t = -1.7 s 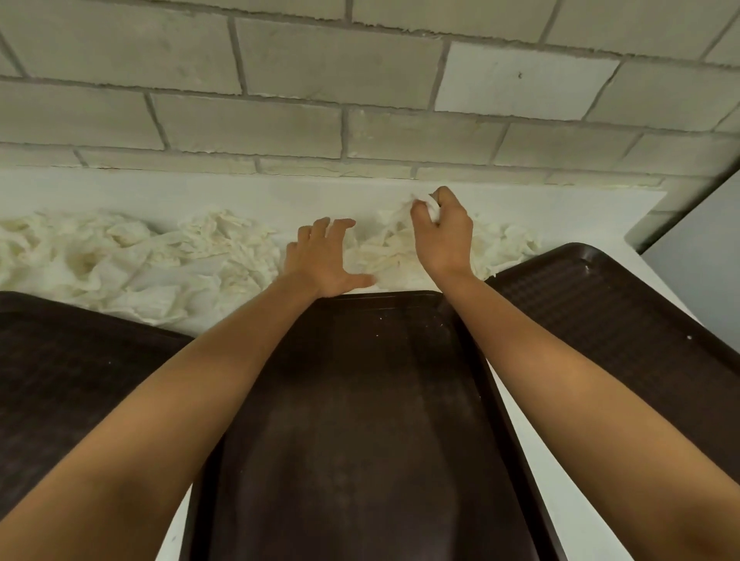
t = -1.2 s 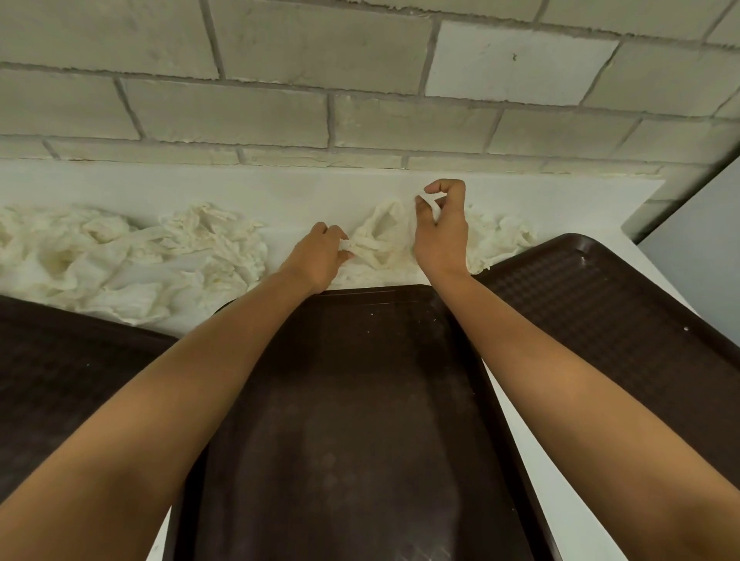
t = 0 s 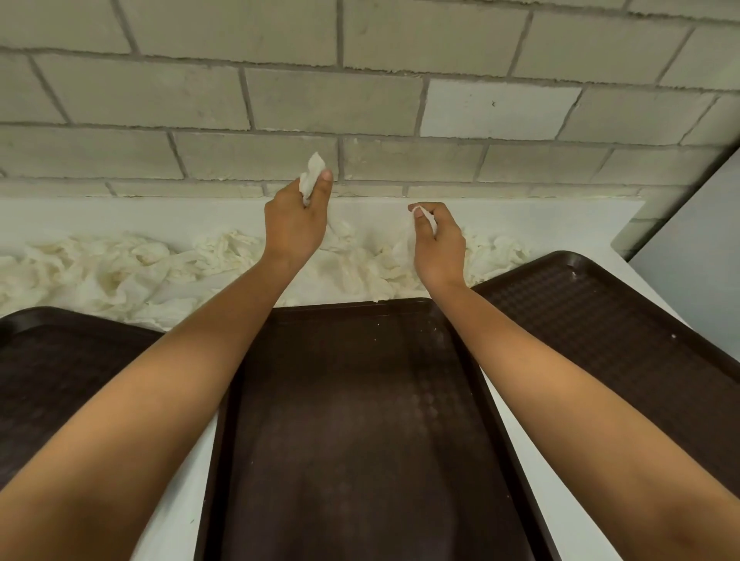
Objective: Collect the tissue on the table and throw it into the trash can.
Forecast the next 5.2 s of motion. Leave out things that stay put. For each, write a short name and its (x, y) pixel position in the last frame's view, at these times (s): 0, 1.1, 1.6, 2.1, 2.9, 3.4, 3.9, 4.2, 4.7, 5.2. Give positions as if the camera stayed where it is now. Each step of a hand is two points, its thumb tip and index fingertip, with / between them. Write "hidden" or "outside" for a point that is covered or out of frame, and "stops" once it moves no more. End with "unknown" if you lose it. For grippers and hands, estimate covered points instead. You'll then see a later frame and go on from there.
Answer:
long twisted white tissue: (358, 254) (404, 396) outside outside outside outside outside outside outside outside
left hand: (326, 172)/(320, 211) (332, 264)/(320, 333) (350, 525)/outside outside outside outside outside outside outside outside
right hand: (423, 209)/(413, 207) (430, 291)/(450, 328) (533, 490)/outside outside outside outside outside outside outside outside

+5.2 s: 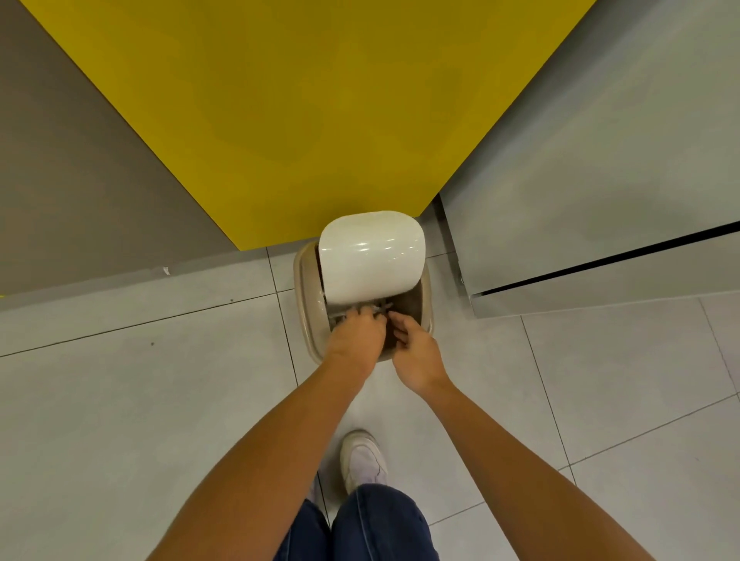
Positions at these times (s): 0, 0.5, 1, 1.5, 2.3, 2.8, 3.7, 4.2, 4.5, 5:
white trash can swing lid: (371, 258) (372, 286) stops
left hand: (365, 343)/(377, 308) (328, 323)/(349, 281) unknown
right hand: (393, 348)/(388, 314) (398, 342)/(384, 295) unknown

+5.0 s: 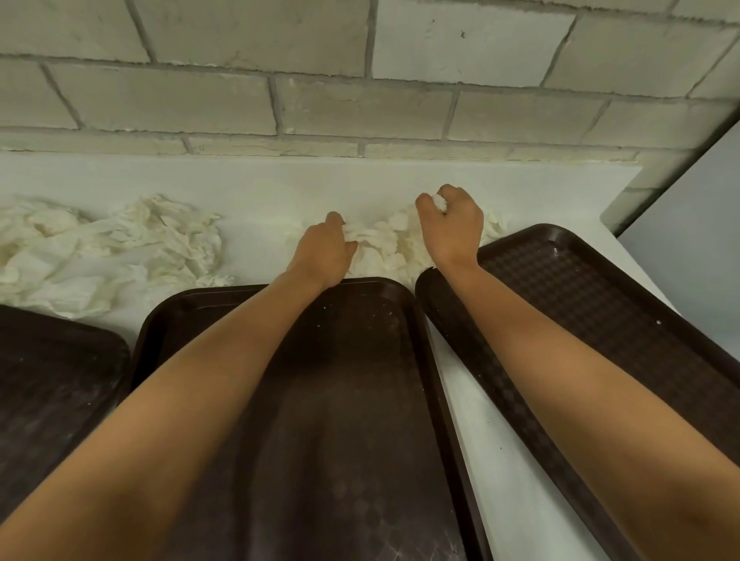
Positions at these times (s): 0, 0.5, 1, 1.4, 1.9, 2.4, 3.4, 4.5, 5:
crumpled white tissue wad: (370, 243) (353, 255) (390, 453) hidden hidden hidden hidden outside outside
small crumpled white tissue: (437, 206) (439, 211) (430, 308) (454, 399) outside outside outside outside hidden
left hand: (352, 234)/(339, 229) (337, 226)/(336, 219) (331, 250)/(329, 254) (347, 316)/(352, 369) outside unknown
right hand: (425, 196)/(442, 216) (429, 200)/(436, 203) (434, 226)/(426, 258) (469, 310)/(444, 336) outside outside outside outside outside

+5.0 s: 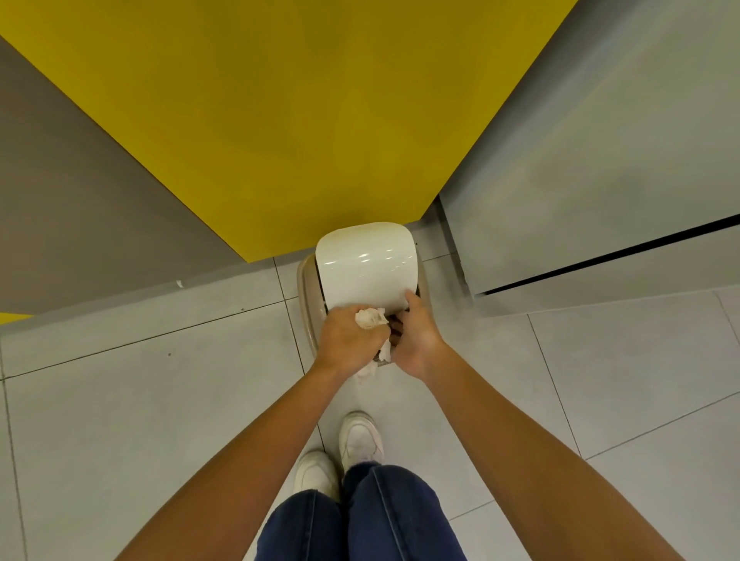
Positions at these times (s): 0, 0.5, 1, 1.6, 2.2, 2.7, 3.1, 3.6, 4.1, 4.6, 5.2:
white trash can swing lid: (368, 268) (370, 266) (371, 292) stops
left hand: (381, 328)/(387, 315) (374, 336)/(391, 303) (371, 324)/(376, 288) unknown
right hand: (400, 290)/(376, 306) (402, 301)/(396, 309) (405, 296)/(392, 304) unknown

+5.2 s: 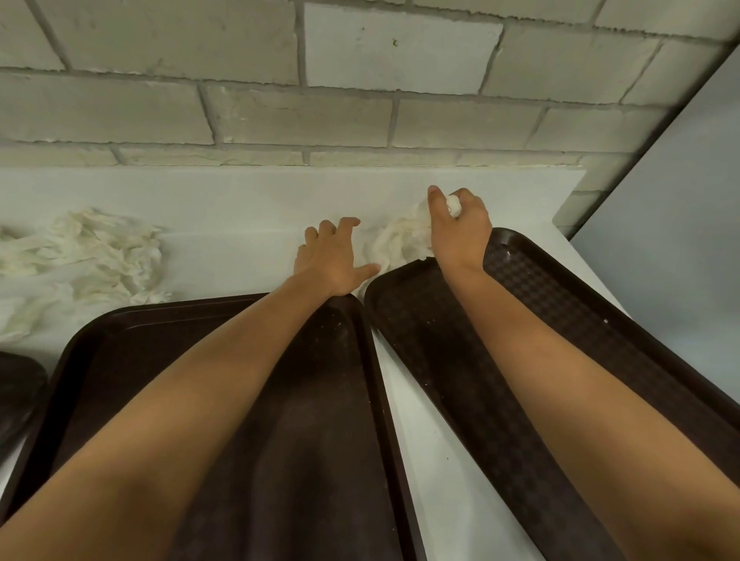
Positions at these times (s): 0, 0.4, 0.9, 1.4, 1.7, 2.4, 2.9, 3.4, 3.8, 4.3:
ragged white tissue: (410, 235) (412, 243) (401, 249) (405, 289) (400, 353) outside outside outside outside outside
thin white tissue scrap: (368, 252) (358, 260) (340, 267) (333, 340) (302, 437) outside outside outside outside outside
left hand: (375, 262)/(353, 217) (339, 256)/(345, 238) (345, 202)/(333, 230) (328, 258)/(309, 295) (303, 325)/(282, 386) outside outside outside outside outside
right hand: (434, 185)/(440, 211) (440, 193)/(449, 214) (422, 190)/(441, 203) (421, 231)/(455, 241) (418, 298)/(455, 319) outside unknown

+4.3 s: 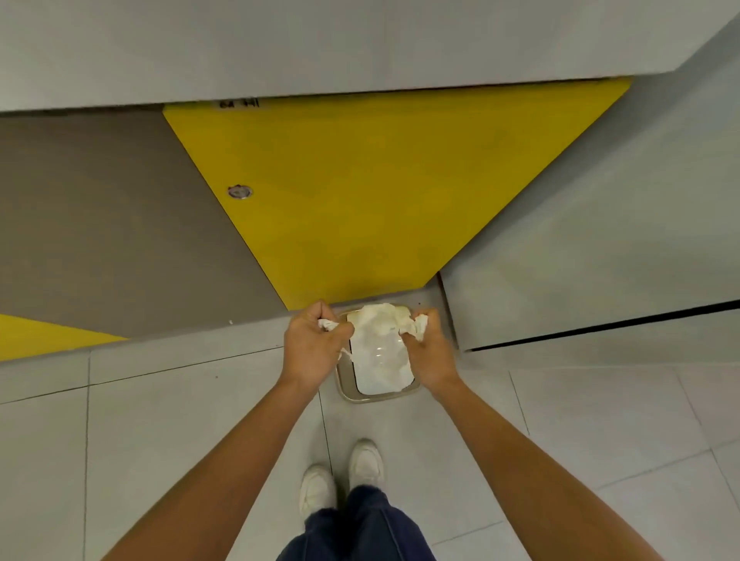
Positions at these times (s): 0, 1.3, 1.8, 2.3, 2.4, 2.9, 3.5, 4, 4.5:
white trash can swing lid: (380, 356) (380, 330) (378, 329) (382, 342) (382, 342) (382, 342) (382, 342) (382, 342) hidden
left hand: (343, 328)/(330, 333) (391, 383)/(400, 378) (377, 377)/(388, 362) (367, 377)/(381, 356) (371, 375)/(379, 351) (371, 290)/(368, 240) unknown
right hand: (404, 329)/(409, 317) (401, 385)/(388, 369) (404, 391)/(393, 363) (404, 383)/(395, 350) (408, 381)/(396, 346) (424, 285)/(398, 241) outside unknown

